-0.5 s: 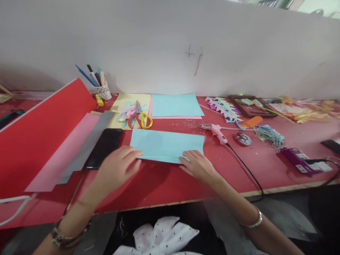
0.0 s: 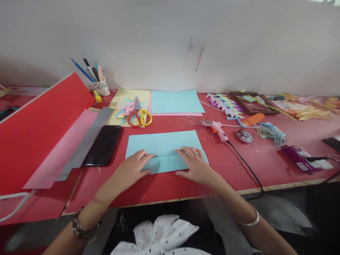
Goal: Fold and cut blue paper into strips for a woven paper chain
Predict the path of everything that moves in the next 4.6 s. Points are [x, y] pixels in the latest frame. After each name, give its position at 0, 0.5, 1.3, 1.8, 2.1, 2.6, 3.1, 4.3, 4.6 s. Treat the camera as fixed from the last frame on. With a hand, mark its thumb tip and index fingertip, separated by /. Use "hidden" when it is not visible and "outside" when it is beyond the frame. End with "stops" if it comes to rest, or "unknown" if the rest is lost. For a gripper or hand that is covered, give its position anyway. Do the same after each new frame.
light blue paper sheet: [165, 150] [161, 143] [165, 149] stops
left hand: [149, 168]/[153, 159] [140, 161]/[144, 163] [151, 167]/[147, 171] [151, 164]/[147, 168] [150, 164]/[145, 169] [145, 163]/[135, 171] [133, 164]/[134, 165] [151, 195]/[150, 166] [166, 192]/[160, 163]
right hand: [176, 171]/[174, 153] [182, 156]/[179, 161] [179, 163]/[182, 167] [171, 162]/[175, 166] stops

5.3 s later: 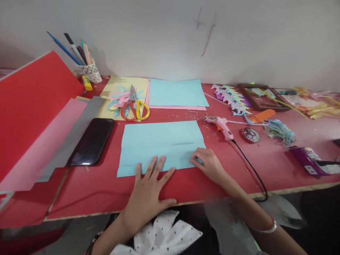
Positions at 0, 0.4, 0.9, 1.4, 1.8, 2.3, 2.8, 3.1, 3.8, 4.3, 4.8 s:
light blue paper sheet: [161, 147] [163, 147] [162, 147] [162, 147] [162, 147] [161, 148] [162, 150] [161, 150] [157, 142] [157, 141] [159, 143]
left hand: [175, 198]/[174, 168] [174, 198]/[173, 168] [173, 196]/[173, 168] [173, 197]/[173, 168] [173, 197]/[173, 168] [173, 198]/[171, 168] [129, 205]/[128, 175] [127, 188]/[127, 172] [145, 168]/[144, 168] [145, 162]/[141, 168] [147, 161]/[142, 166]
right hand: [188, 158]/[192, 163] [190, 157]/[194, 163] [192, 160]/[196, 162] [201, 157]/[203, 161] [209, 156]/[206, 157] [178, 190]/[176, 168] [210, 179]/[204, 165] [187, 174]/[183, 166] [155, 165]/[158, 167] [154, 161]/[157, 164] [181, 153]/[182, 159]

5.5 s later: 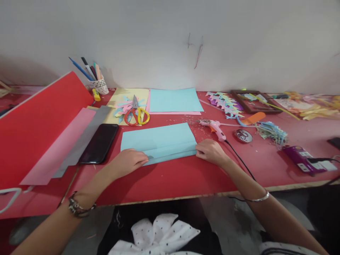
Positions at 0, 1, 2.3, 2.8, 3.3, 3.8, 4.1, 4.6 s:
light blue paper sheet: [157, 144] [150, 147] [163, 156] [154, 156] [151, 156] [135, 158] [156, 155] [153, 150]
left hand: [146, 158]/[143, 165] [154, 159]/[154, 163] [157, 169]/[150, 176] [139, 165]/[135, 170] [130, 164]/[131, 167] [148, 161]/[144, 169] [109, 154]/[106, 164] [150, 160]/[148, 163]
right hand: [200, 149]/[201, 155] [161, 161]/[164, 165] [164, 167]/[165, 175] [190, 158]/[190, 165] [180, 159]/[180, 155] [152, 163]/[161, 168] [180, 153]/[185, 159] [167, 159]/[170, 164]

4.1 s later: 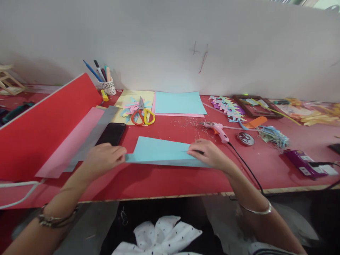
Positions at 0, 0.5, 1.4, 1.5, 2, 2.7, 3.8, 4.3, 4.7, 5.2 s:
light blue paper sheet: [165, 152] [162, 148] [156, 154] [153, 153] [147, 149] [167, 145] [162, 145] stops
left hand: [121, 149]/[118, 159] [160, 157]/[156, 161] [136, 150]/[134, 154] [138, 152]/[136, 156] [161, 158]/[158, 165] [100, 141]/[108, 146] [152, 167]/[157, 167] [143, 169]/[140, 174] [142, 166]/[135, 174] [141, 165]/[135, 172]
right hand: [187, 151]/[191, 158] [175, 156]/[178, 161] [216, 147]/[215, 154] [215, 147]/[211, 149] [171, 157]/[175, 164] [203, 151]/[197, 154] [174, 168]/[171, 168] [166, 163]/[167, 169] [165, 161]/[169, 167] [165, 160]/[168, 167]

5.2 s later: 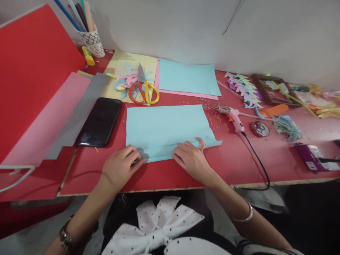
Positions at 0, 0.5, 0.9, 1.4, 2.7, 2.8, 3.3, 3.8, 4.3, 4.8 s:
left hand: [145, 157]/[137, 163] [142, 160]/[136, 165] [141, 157]/[133, 164] [138, 156]/[130, 164] [150, 174]/[151, 160] [153, 178]/[152, 160] [155, 181]/[154, 162] [155, 178]/[153, 158] [164, 156]/[158, 156] [160, 150]/[158, 150]
right hand: [174, 151]/[176, 158] [159, 154]/[162, 161] [156, 156]/[161, 159] [157, 155]/[162, 158] [157, 156]/[161, 158] [157, 156]/[162, 158] [175, 152]/[179, 157] [198, 151]/[194, 154] [181, 153]/[184, 153] [167, 151]/[172, 148]

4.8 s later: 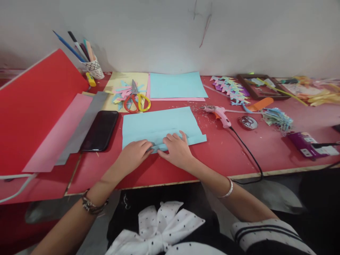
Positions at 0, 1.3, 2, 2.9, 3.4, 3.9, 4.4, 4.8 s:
light blue paper sheet: [160, 128] [160, 134] [154, 167] [161, 165] stops
left hand: [151, 149]/[151, 150] [130, 156]/[133, 152] [184, 180]/[192, 167] [167, 125]/[169, 117] [168, 122]/[170, 114] [170, 127]/[171, 118] [171, 132]/[173, 122] [172, 132]/[172, 121]
right hand: [158, 149]/[163, 147] [202, 143]/[200, 142] [180, 110]/[173, 110] [174, 112]/[170, 112] [173, 114]/[169, 113] [174, 114]/[171, 111] [175, 116]/[173, 112] [178, 120]/[173, 114]

